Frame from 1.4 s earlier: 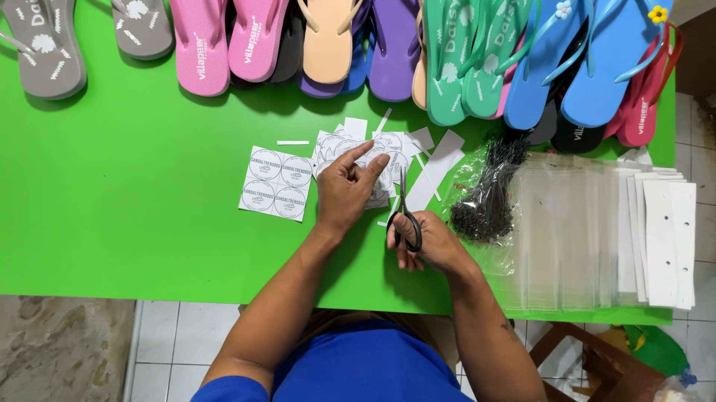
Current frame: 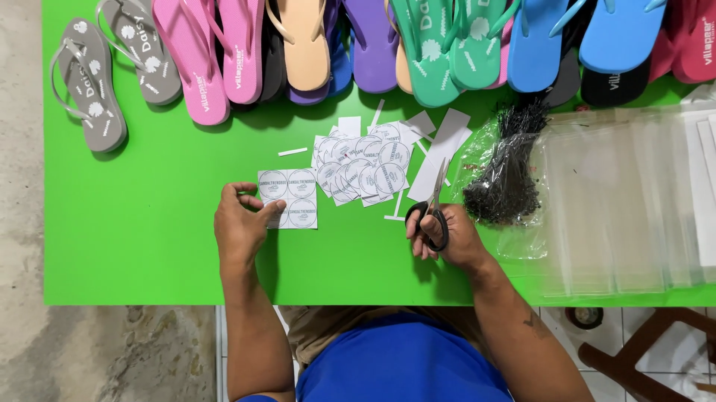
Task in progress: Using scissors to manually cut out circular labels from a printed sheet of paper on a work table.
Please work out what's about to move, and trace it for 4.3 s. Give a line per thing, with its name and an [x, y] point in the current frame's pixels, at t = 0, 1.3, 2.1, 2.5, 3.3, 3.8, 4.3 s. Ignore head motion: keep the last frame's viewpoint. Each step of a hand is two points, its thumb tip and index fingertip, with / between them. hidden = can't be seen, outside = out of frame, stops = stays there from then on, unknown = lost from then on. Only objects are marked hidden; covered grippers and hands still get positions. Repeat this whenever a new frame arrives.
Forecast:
black-handled scissors: [432, 209] [433, 199] [398, 249] [400, 242] stops
printed sheet of round labels: [288, 199] [352, 197] [371, 169] [387, 171] [384, 171] stops
left hand: [283, 204]/[254, 191] [342, 201]/[338, 199] [362, 190]/[361, 191] [374, 198]/[371, 202] [373, 196]/[370, 202] stops
right hand: [420, 217]/[409, 234] [386, 211]/[406, 185] [376, 263]/[392, 277] [378, 248]/[393, 276] [374, 247]/[393, 272] [376, 247]/[395, 273] [377, 249]/[400, 274]

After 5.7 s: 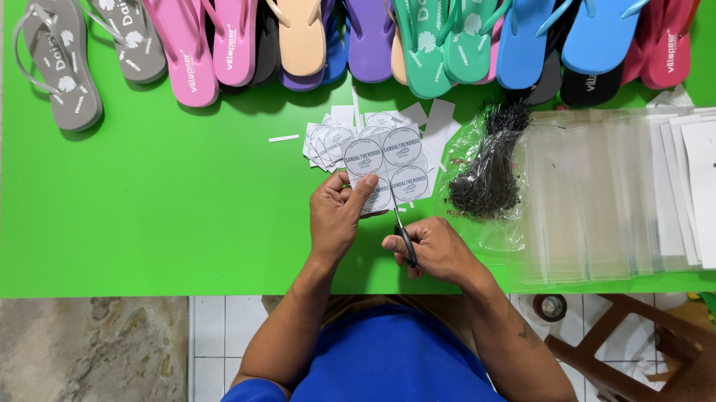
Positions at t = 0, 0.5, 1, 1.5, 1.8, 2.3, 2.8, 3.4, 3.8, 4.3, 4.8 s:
printed sheet of round labels: [387, 168] [391, 172] [392, 175] [391, 178] [390, 180] [393, 182] [392, 184] [394, 191] [395, 196] stops
left hand: [375, 176]/[369, 185] [382, 180]/[374, 190] [383, 181]/[377, 189] [387, 178]/[381, 183] [380, 177]/[376, 184] [379, 183]/[375, 188] [382, 181]/[378, 184] [382, 191]/[378, 194] [384, 190]/[378, 194] [387, 190]/[381, 195] [389, 193]/[383, 199]

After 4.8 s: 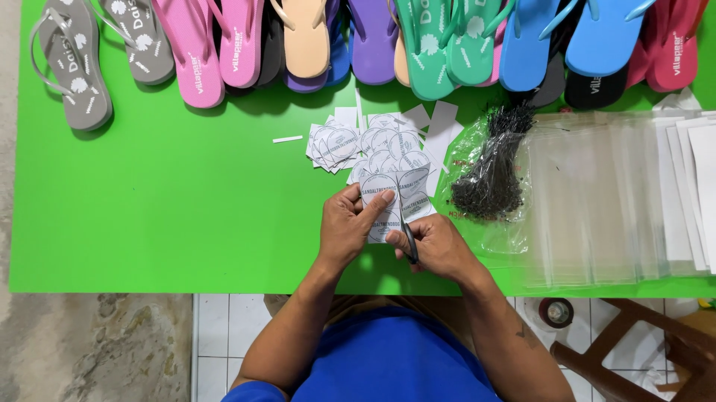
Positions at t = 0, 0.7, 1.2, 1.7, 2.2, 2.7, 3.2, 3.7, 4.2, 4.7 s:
black-handled scissors: [405, 226] [404, 221] [400, 221] [443, 196] [453, 195] [395, 238] [393, 234] [393, 232] stops
printed sheet of round labels: [396, 202] [393, 204] [374, 207] [370, 199] [374, 186] [376, 179] [382, 184] [384, 184] [379, 181] [381, 179]
left hand: [391, 194]/[385, 200] [387, 200]/[381, 203] [387, 190]/[379, 198] [374, 189]/[370, 192] [371, 185]/[361, 190] [375, 175]/[366, 177] [384, 182]/[374, 187] [387, 182]/[376, 185] [380, 179]/[371, 182] [374, 177]/[370, 182]
right hand: [384, 234]/[399, 260] [384, 229]/[401, 256] [380, 230]/[397, 257] [406, 203]/[411, 202] [419, 193]/[419, 195] [376, 252]/[389, 267] [370, 241]/[387, 259] stops

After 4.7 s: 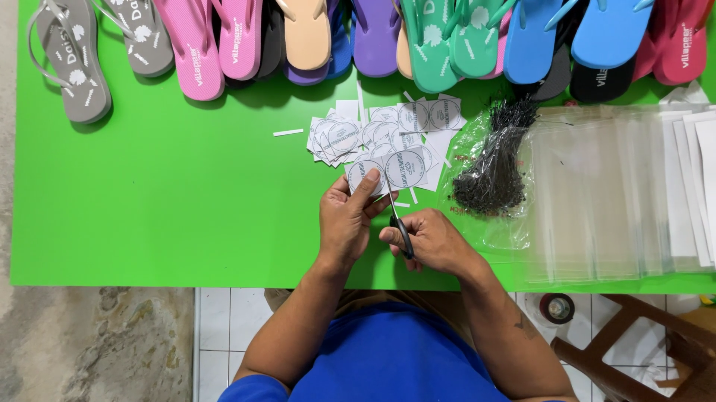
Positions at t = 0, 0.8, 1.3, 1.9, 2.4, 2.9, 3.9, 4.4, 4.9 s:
black-handled scissors: [397, 220] [398, 218] [399, 217] [393, 205] [392, 197] [423, 222] [422, 219] [391, 225] [390, 220]
printed sheet of round labels: [385, 172] [390, 180] [391, 180] [385, 176] [360, 165] hidden hidden hidden hidden
paper strip with two round labels: [428, 115] [428, 115] [428, 115] [428, 115] [428, 115] [428, 115] [411, 145] [385, 166] [389, 171]
left hand: [378, 170]/[374, 175] [387, 177]/[379, 183] [385, 176]/[377, 183] [382, 172]/[375, 179] [372, 159]/[364, 168] [396, 133]/[373, 115] [394, 133]/[387, 140] [362, 157]/[356, 165] [363, 161]/[359, 169]
right hand: [377, 231]/[395, 255] [377, 227]/[392, 252] [377, 228]/[395, 255] [372, 211]/[387, 242] [371, 199]/[386, 234] [398, 232]/[401, 244] [404, 237]/[396, 239] [372, 232]/[377, 245] [372, 222]/[375, 241]

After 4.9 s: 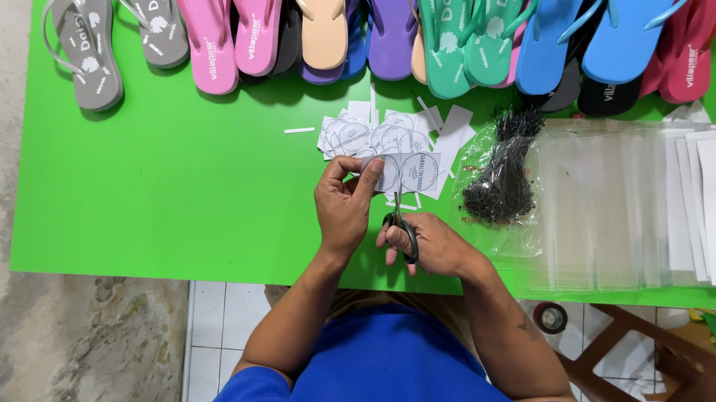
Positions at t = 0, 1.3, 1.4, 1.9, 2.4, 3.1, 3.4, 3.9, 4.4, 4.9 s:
black-handled scissors: [398, 221] [399, 214] [399, 212] [401, 214] [404, 210] [403, 211] [403, 211] [404, 207] [402, 206] [399, 203]
paper strip with two round labels: [401, 172] [395, 167] [395, 166] [396, 167] [399, 172] [398, 171] [399, 173] [401, 177] [398, 177] [375, 168]
left hand: [376, 161]/[371, 169] [370, 159]/[365, 165] [371, 159]/[365, 165] [386, 158]/[383, 167] [391, 164]/[387, 174] [386, 164]/[382, 175] [387, 166]/[383, 176] [388, 171]/[384, 178] [392, 171]/[385, 178] [383, 163]/[373, 177]
right hand: [382, 222]/[382, 242] [382, 217]/[388, 253] [380, 217]/[388, 252] [381, 220]/[394, 252] [385, 216]/[393, 249] [382, 216]/[394, 250] [384, 218]/[395, 251] [385, 213]/[392, 247] [383, 209]/[391, 244] [378, 205]/[393, 243]

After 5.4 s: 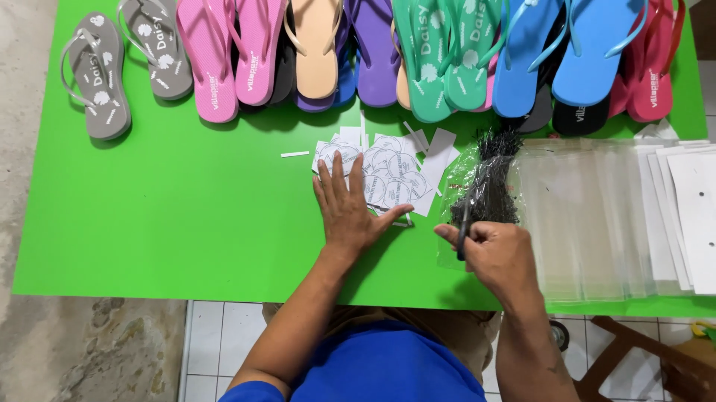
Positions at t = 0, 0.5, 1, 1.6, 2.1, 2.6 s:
black-handled scissors: [464, 223] [538, 202] [530, 196] stops
left hand: [412, 211]/[358, 154] [396, 189]/[369, 157] [410, 196]/[374, 155] [403, 188]/[372, 152] [370, 175]/[347, 151] [139, 36]/[85, 56]
right hand: [441, 226]/[459, 247] [509, 196]/[532, 228] [507, 189]/[519, 195] [397, 228]/[410, 239] [401, 227]/[414, 237] [399, 231]/[408, 240]

